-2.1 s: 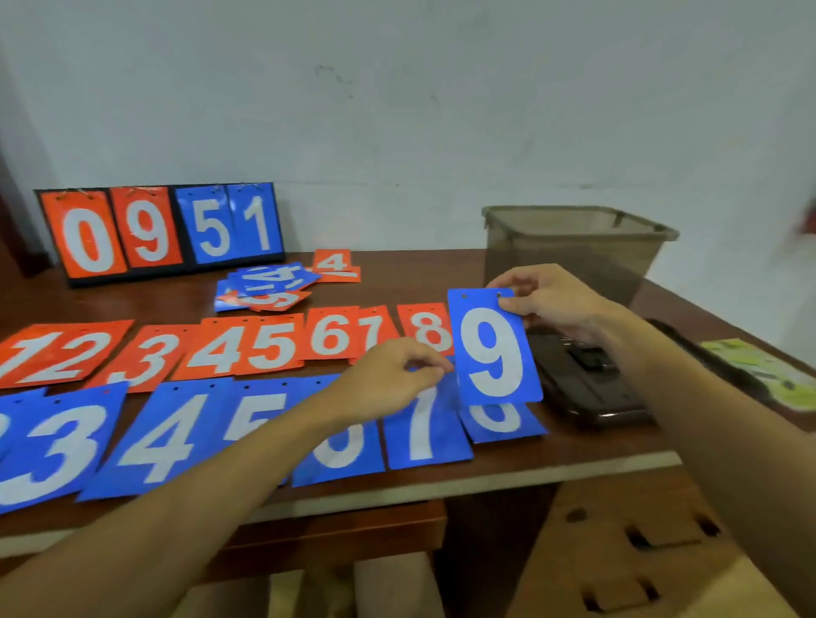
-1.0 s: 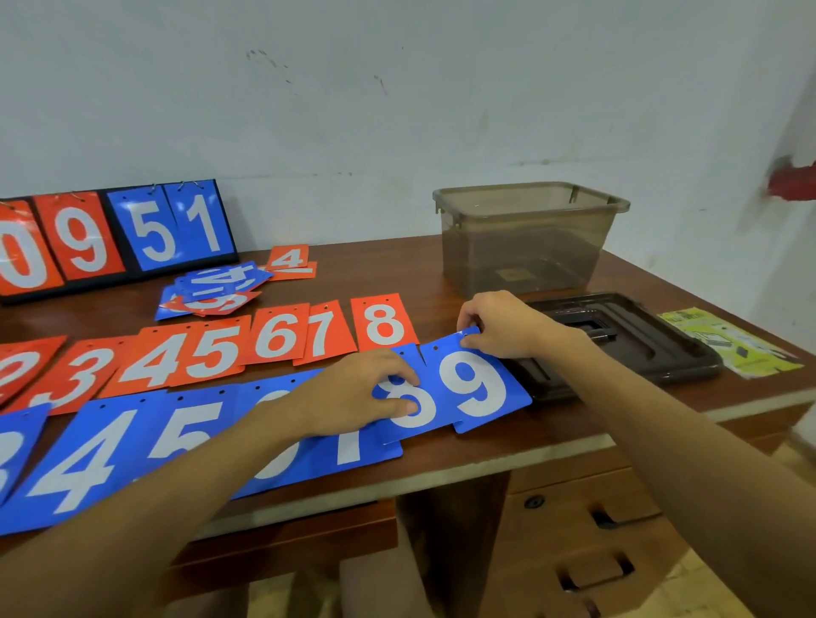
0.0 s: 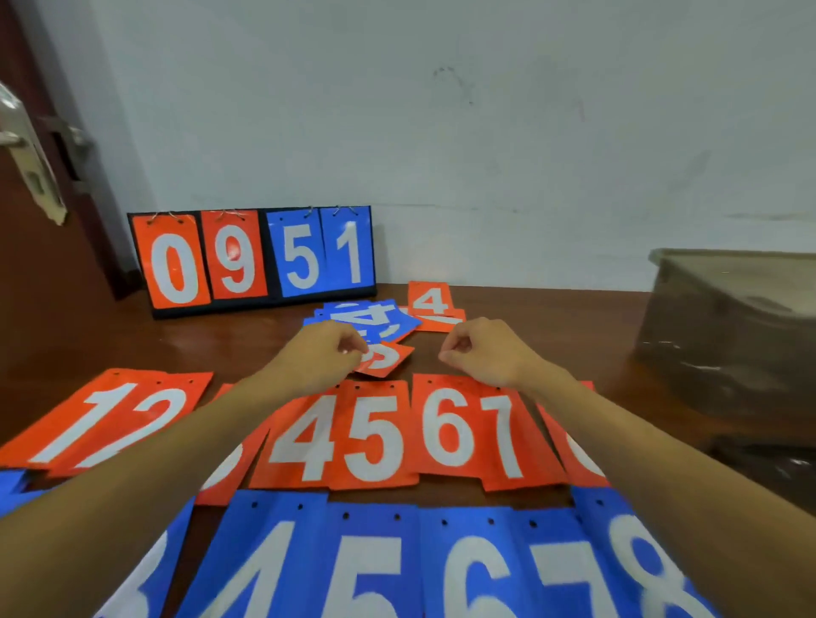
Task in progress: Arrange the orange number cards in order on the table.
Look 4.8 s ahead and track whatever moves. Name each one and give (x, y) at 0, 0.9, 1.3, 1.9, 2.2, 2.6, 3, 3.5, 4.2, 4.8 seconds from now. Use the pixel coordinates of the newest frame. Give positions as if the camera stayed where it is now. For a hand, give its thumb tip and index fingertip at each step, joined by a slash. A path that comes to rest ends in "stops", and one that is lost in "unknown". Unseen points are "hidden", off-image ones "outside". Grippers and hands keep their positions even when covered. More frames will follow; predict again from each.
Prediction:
orange number 9 card: (381, 358) (437, 332) (415, 326) (289, 326) (247, 344) (282, 339) (295, 340) (294, 327) (86, 387) (61, 512)
blue number 4 card: (370, 316) (370, 316) (370, 316) (367, 328) (357, 322) (381, 328) (383, 336) (385, 305) (201, 421) (216, 564)
left hand: (360, 351)/(368, 351) (376, 337)/(369, 344) (406, 314)/(382, 322) (286, 322)/(287, 313) (251, 332)/(253, 326) (284, 328)/(279, 319) (295, 328)/(289, 320) (291, 319)/(280, 309) (167, 396)/(165, 375) (95, 460)/(107, 429)
right hand: (442, 353)/(445, 357) (486, 317)/(478, 317) (449, 319)/(452, 314) (366, 332)/(374, 331) (350, 336)/(362, 317) (363, 355)/(378, 342) (365, 359)/(390, 327) (379, 321)/(413, 299) (223, 367)/(261, 399) (282, 458)/(290, 442)

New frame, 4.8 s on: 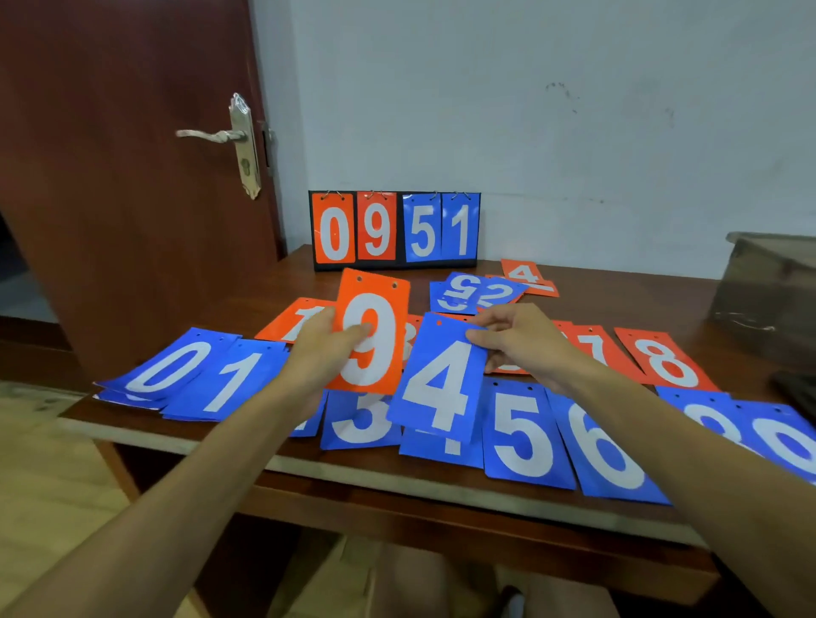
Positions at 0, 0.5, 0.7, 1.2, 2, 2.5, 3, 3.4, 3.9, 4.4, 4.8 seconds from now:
orange number 9 card: (370, 334) (374, 335) (414, 334) (608, 336) (716, 367) (713, 359) stops
blue number 4 card: (441, 378) (440, 414) stops
blue number 2 card: (497, 294) (497, 294) (497, 294) (497, 294) (497, 294) (497, 294) (497, 294) (507, 279) (539, 249) (536, 322) (502, 343)
orange number 0 card: (494, 309) (494, 309) (494, 309) (494, 309) (494, 309) (494, 309) (494, 309) (502, 303) (552, 283) (582, 376) (452, 362)
left hand: (371, 318)/(363, 308) (371, 328)/(360, 311) (414, 329)/(401, 310) (588, 323)/(588, 328) (661, 370)/(656, 351) (576, 319)/(583, 316) (460, 305)/(464, 297) (464, 305)/(466, 295) (507, 247)/(503, 248) (520, 317)/(513, 315) (418, 312)/(414, 306)
right hand: (467, 333)/(465, 329) (453, 375)/(459, 353) (472, 303)/(470, 294) (598, 304)/(598, 285) (712, 337)/(700, 326) (608, 316)/(603, 314) (498, 293)/(524, 292) (518, 291)/(522, 291) (558, 272)/(552, 259) (545, 306)/(540, 304) (510, 331)/(524, 290)

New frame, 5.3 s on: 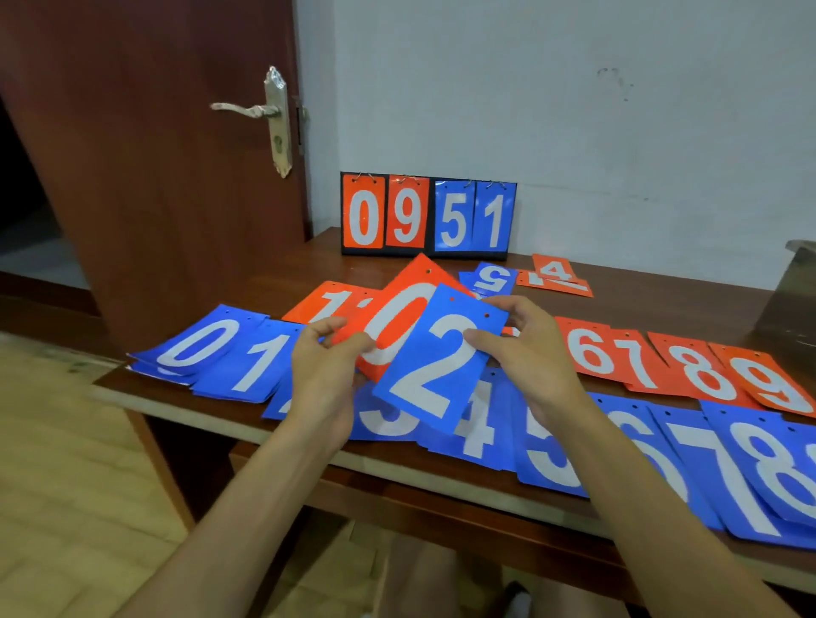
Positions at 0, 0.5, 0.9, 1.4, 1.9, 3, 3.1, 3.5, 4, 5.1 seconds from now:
blue number 2 card: (440, 358) (384, 353) (307, 332) (311, 383) (310, 389) (320, 388) stops
orange number 0 card: (398, 319) (360, 298) (365, 294) (383, 325) (372, 348) (287, 288) (292, 286) (283, 290) stops
blue number 5 card: (493, 278) (493, 278) (493, 278) (493, 278) (493, 278) (493, 278) (493, 278) (493, 278) (484, 272) (558, 349)
blue number 6 card: (469, 283) (469, 283) (469, 283) (469, 283) (469, 283) (469, 283) (469, 283) (469, 283) (469, 283) (535, 287)
left hand: (372, 335)/(352, 314) (376, 355)/(367, 331) (290, 337)/(290, 312) (304, 364)/(294, 327) (296, 347)/(302, 335) (277, 283)/(266, 270) (291, 274)/(288, 264) (437, 269)/(441, 269) (478, 271)/(466, 260) (533, 295)/(540, 299)
right hand: (466, 326)/(482, 301) (397, 309)/(418, 287) (400, 265)/(397, 268) (409, 290)/(408, 285) (393, 299)/(396, 294) (350, 281)/(348, 279) (359, 280)/(357, 279) (469, 279)/(471, 287) (484, 295)/(491, 284) (574, 337)/(563, 320)

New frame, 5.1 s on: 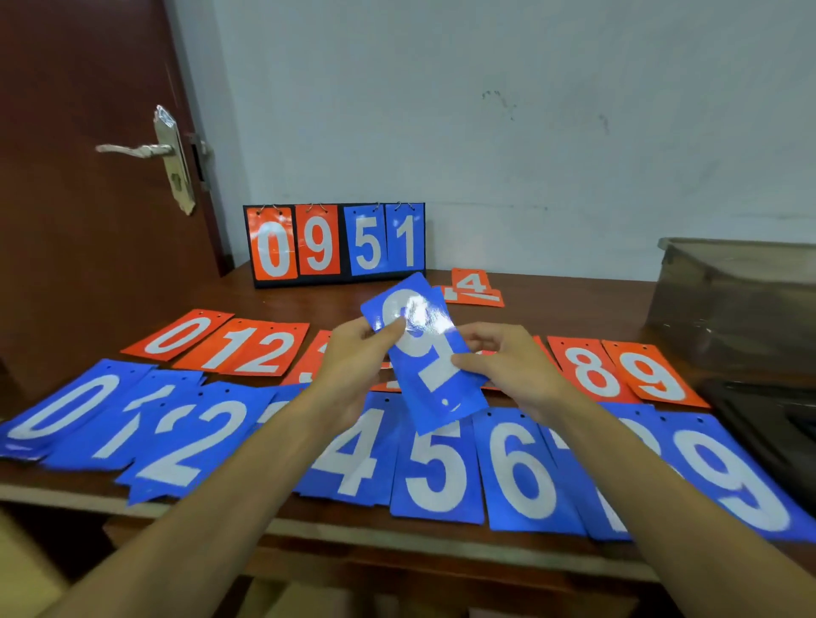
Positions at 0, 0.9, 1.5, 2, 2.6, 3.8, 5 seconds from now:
blue number 5 card: (431, 370) (461, 385) (439, 381) (423, 374) (456, 446) (426, 464) (426, 464)
blue number 6 card: (398, 312) (434, 320) (407, 333) (336, 344) (354, 354) (473, 379) (515, 464)
left hand: (403, 319)/(415, 321) (440, 369)/(422, 352) (416, 365)/(407, 350) (324, 346)/(324, 337) (339, 362)/(338, 355) (471, 394)/(459, 381) (450, 298)/(454, 302)
right hand: (453, 354)/(442, 339) (476, 338)/(483, 323) (440, 315)/(436, 301) (429, 323)/(429, 308) (441, 406)/(442, 389) (509, 359)/(515, 335) (490, 310)/(492, 308)

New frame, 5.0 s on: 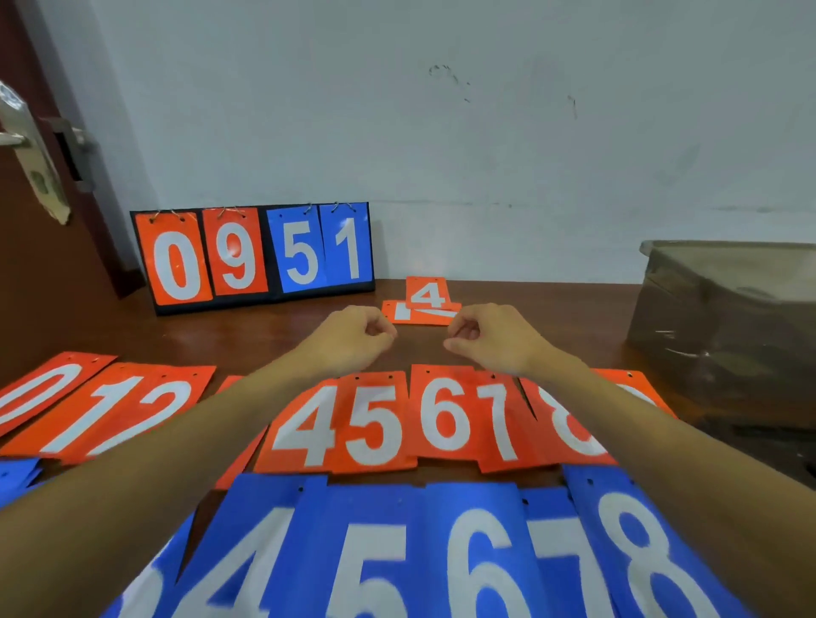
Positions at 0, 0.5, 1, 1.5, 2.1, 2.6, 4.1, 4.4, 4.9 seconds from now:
orange number 4 card: (427, 293) (415, 298) (412, 317) (420, 301) (401, 315) (351, 531) (294, 411) stops
orange number 7 card: (420, 313) (401, 321) (434, 320) (392, 294) (353, 286) (300, 445) (215, 396) (304, 398) (526, 404)
left hand: (394, 330)/(399, 333) (390, 326)/(386, 307) (395, 319)/(386, 306) (411, 301)/(374, 278) (377, 302)/(391, 286) (338, 508)/(316, 428) (224, 370)/(217, 343) (300, 372)/(301, 356) (462, 404)/(481, 395)
right hand: (446, 341)/(448, 336) (414, 324)/(427, 301) (431, 332)/(424, 327) (430, 320)/(436, 313) (415, 339)/(423, 309) (393, 425)/(395, 410) (302, 350)/(303, 337) (330, 341)/(334, 323) (542, 352)/(536, 336)

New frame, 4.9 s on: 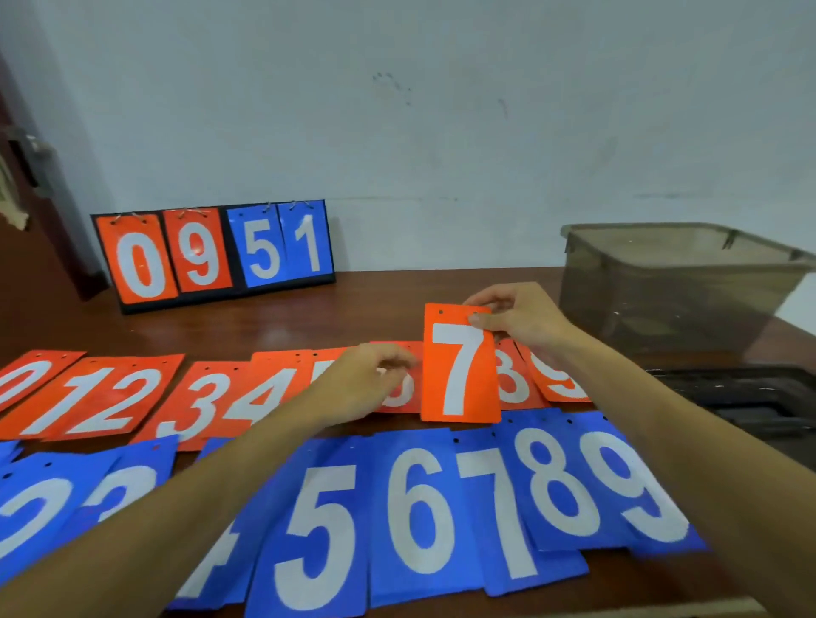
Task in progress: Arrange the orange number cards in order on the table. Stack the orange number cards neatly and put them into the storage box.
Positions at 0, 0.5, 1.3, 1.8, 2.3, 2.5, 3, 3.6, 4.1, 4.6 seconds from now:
orange number 0 card: (25, 378) (25, 378) (25, 378) (25, 378) (25, 378) (25, 378) (25, 378) (4, 388) outside outside
orange number 7 card: (459, 363) (445, 371) (435, 372) stops
orange number 1 card: (61, 398) (61, 398) (61, 398) (61, 398) (61, 398) (61, 398) (61, 398) (71, 402) (77, 415) outside
left hand: (404, 366)/(421, 358) (403, 395)/(408, 369) (348, 393)/(356, 381) (196, 443)/(208, 412) (226, 322)/(235, 315) (199, 291)/(210, 289) outside outside outside outside
right hand: (470, 319)/(465, 306) (449, 328)/(444, 316) (399, 382)/(394, 365) (276, 414)/(280, 383) (287, 324)/(289, 314) (275, 289)/(279, 287) (40, 312)/(71, 313) (61, 366)/(103, 334) (76, 371)/(115, 350) outside

